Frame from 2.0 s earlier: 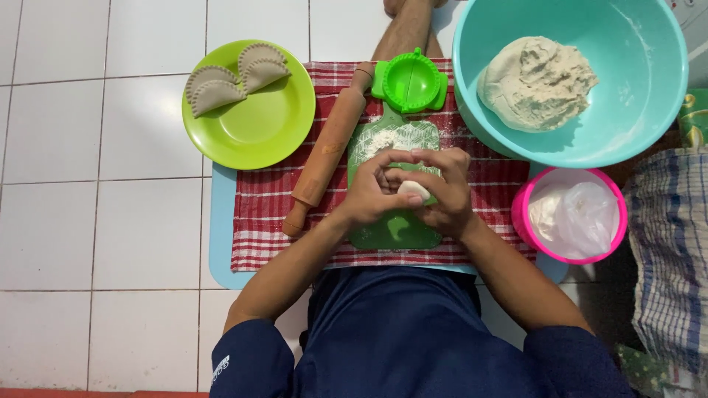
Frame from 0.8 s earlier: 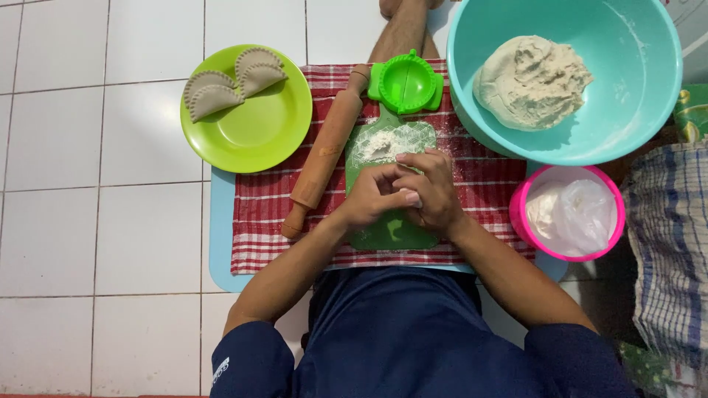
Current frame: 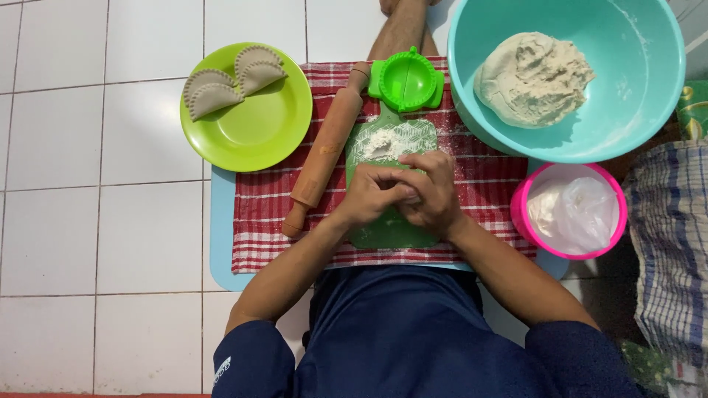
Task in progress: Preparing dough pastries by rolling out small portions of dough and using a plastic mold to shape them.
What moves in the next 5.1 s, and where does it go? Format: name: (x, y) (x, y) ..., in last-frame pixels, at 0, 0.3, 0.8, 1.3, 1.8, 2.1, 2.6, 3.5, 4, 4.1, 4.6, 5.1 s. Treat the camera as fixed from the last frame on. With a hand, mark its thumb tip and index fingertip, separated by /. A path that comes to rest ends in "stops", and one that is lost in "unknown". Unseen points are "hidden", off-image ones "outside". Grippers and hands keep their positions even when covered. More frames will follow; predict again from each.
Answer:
small piece of dough: (408, 196) (405, 192) (415, 199) (419, 175) (407, 175) (402, 171) (403, 166) (410, 167) (410, 187) (410, 186) (407, 188) (408, 192)
left hand: (416, 190)/(416, 186) (412, 198)/(409, 179) (412, 194)/(415, 169) (402, 171)/(405, 163) (408, 168)/(413, 160) (398, 163)/(407, 155) (398, 163)/(404, 149) (402, 167)/(405, 155) (412, 185)/(419, 184) (413, 186)/(421, 182) (414, 186)/(410, 180) (418, 202)/(415, 178)
right hand: (394, 183)/(394, 169) (394, 190)/(394, 175) (391, 189)/(398, 180) (405, 185)/(409, 158) (397, 178)/(402, 158) (401, 175)/(408, 153) (409, 170)/(418, 154) (390, 195)/(415, 138) (397, 184)/(395, 163) (399, 185)/(395, 165) (392, 188)/(396, 168) (392, 196)/(394, 171)

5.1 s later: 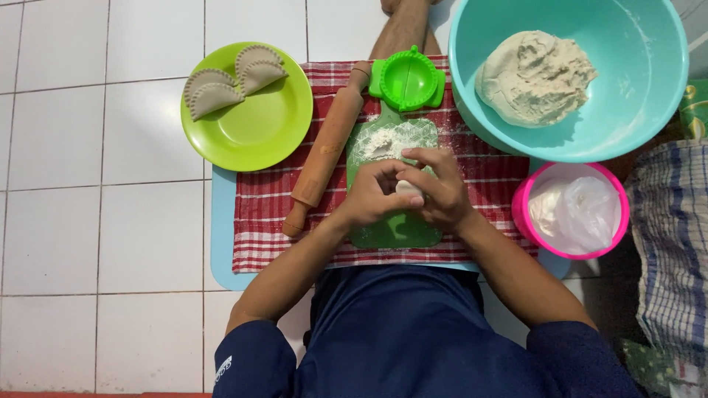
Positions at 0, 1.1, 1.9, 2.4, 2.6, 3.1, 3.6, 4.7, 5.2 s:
small piece of dough: (409, 192) (410, 187) (415, 181) (413, 187) (410, 187) (406, 181) (403, 174) (417, 163) (412, 166)
left hand: (419, 203)/(416, 179) (408, 187)/(414, 175) (410, 179)/(409, 164) (412, 184)/(420, 168) (408, 177)/(419, 168) (406, 174)/(408, 163) (401, 168)/(405, 154) (405, 168)/(406, 153) (409, 170)/(410, 167)
right hand: (394, 197)/(395, 171) (390, 206)/(400, 165) (400, 176)/(407, 160) (402, 179)/(409, 170) (396, 179)/(403, 167) (393, 190)/(404, 159) (391, 191)/(409, 154) (411, 167)/(415, 165) (413, 167)/(415, 169)

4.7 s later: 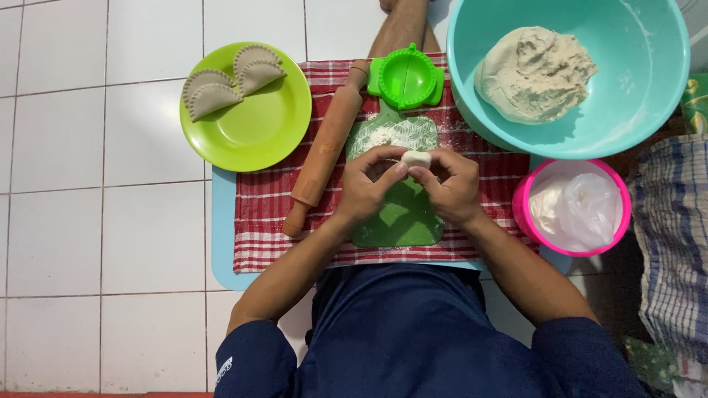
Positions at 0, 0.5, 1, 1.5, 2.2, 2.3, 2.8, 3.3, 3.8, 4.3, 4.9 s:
small piece of dough: (416, 160) (411, 163) (414, 160) (409, 171) (405, 169) (406, 166) (409, 180) (410, 173) (406, 173) (409, 164) (406, 186)
left hand: (404, 166)/(405, 150) (408, 167)/(409, 165) (404, 170)/(405, 153) (403, 165)/(400, 174) (401, 167)/(397, 169) (401, 165)/(395, 168) (412, 179)/(409, 164) (403, 164)/(404, 169) (412, 177)/(403, 180) (409, 166)/(404, 159) (405, 167)/(404, 173)
right hand: (409, 165)/(414, 163) (412, 164)/(414, 167) (406, 167)/(408, 167) (402, 183)/(416, 183) (406, 181)/(413, 170) (407, 178)/(413, 168) (419, 165)/(418, 175) (410, 170)/(412, 178) (418, 167)/(415, 150) (418, 172)/(423, 149) (413, 174)/(411, 178)

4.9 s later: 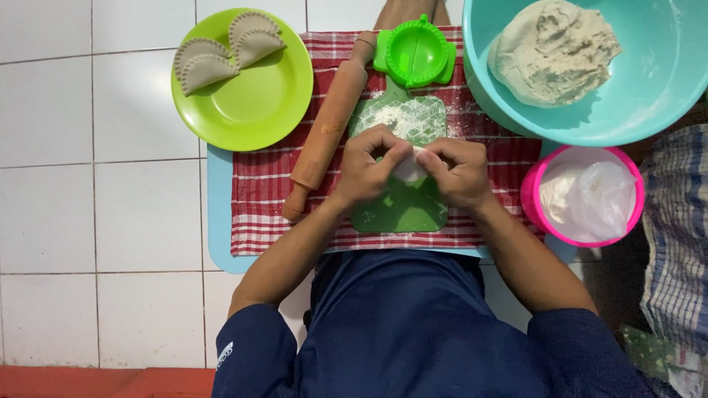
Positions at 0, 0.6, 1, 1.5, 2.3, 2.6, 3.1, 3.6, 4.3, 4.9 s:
small piece of dough: (410, 165) (361, 151) (357, 150) (362, 152) (368, 153) stops
left hand: (410, 145)/(408, 151) (341, 109)/(350, 158) (331, 115)/(342, 148) (338, 118)/(346, 149) (347, 120)/(348, 152) (346, 118)/(350, 148) (349, 119)/(346, 151) stops
right hand: (418, 153)/(415, 157) (413, 132)/(413, 116) (394, 125)/(400, 125) (400, 166)/(404, 164) (403, 175)/(403, 172) (397, 192)/(392, 159) (360, 214)/(376, 164) (378, 178)/(402, 137) (405, 164)/(405, 162) (381, 224)/(400, 175)

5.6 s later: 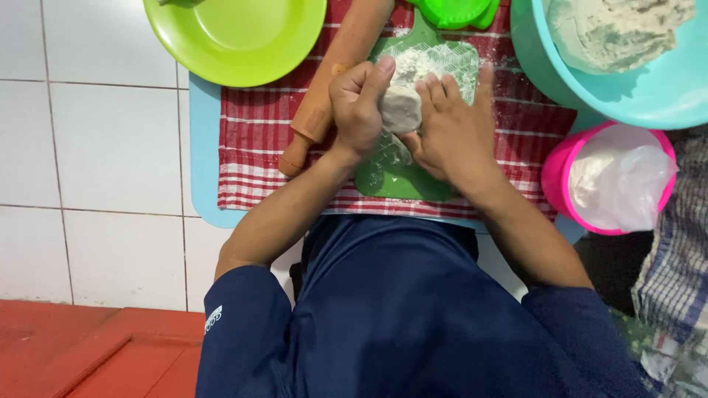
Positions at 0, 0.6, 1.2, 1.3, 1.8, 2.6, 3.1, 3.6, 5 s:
small piece of dough: (399, 109) (399, 105) (425, 115) (436, 115) (460, 116) (446, 132) (440, 147) (436, 121) (442, 129)
left hand: (382, 65)/(375, 105) (362, 59)/(377, 96) (378, 60)/(394, 105) (402, 66)/(408, 99) (452, 119)/(441, 96) (440, 151)/(435, 108) (432, 133)/(433, 131) (420, 134)/(419, 128) (350, 90)/(314, 91)
right hand: (401, 131)/(426, 81) (400, 126)/(427, 82) (430, 111)/(428, 98) (437, 106)/(438, 97) (441, 111)/(447, 108) (447, 125)/(447, 113) (442, 132)/(439, 138) (431, 75)/(433, 72) (418, 156)/(439, 112)

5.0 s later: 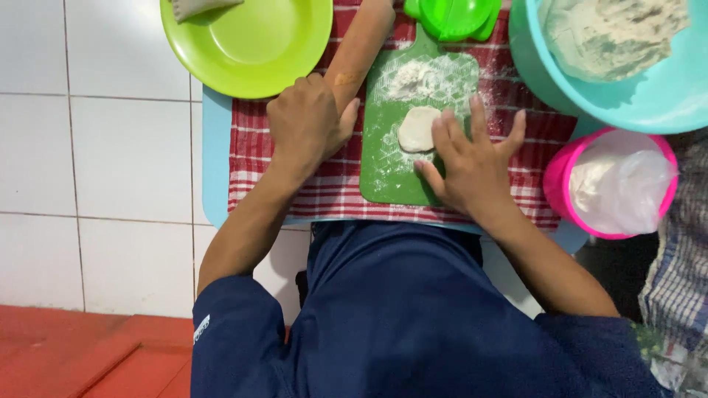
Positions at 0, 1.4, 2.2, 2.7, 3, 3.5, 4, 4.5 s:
wooden rolling pin: (345, 75) (416, 152) (412, 128) (419, 162) (412, 117) (413, 137) (416, 160) (411, 181)
left hand: (350, 99)/(316, 99) (413, 184)/(387, 116) (415, 140)/(396, 58) (421, 214)/(396, 139) (421, 125)/(380, 53) (415, 170)/(372, 94) (416, 235)/(380, 145) (405, 214)/(388, 165)
right hand: (415, 163)/(436, 120) (440, 162)/(478, 120) (452, 103)/(486, 57) (444, 175)/(484, 130) (446, 79)/(474, 36) (446, 120)/(483, 72) (434, 170)/(478, 127) (461, 168)/(462, 155)

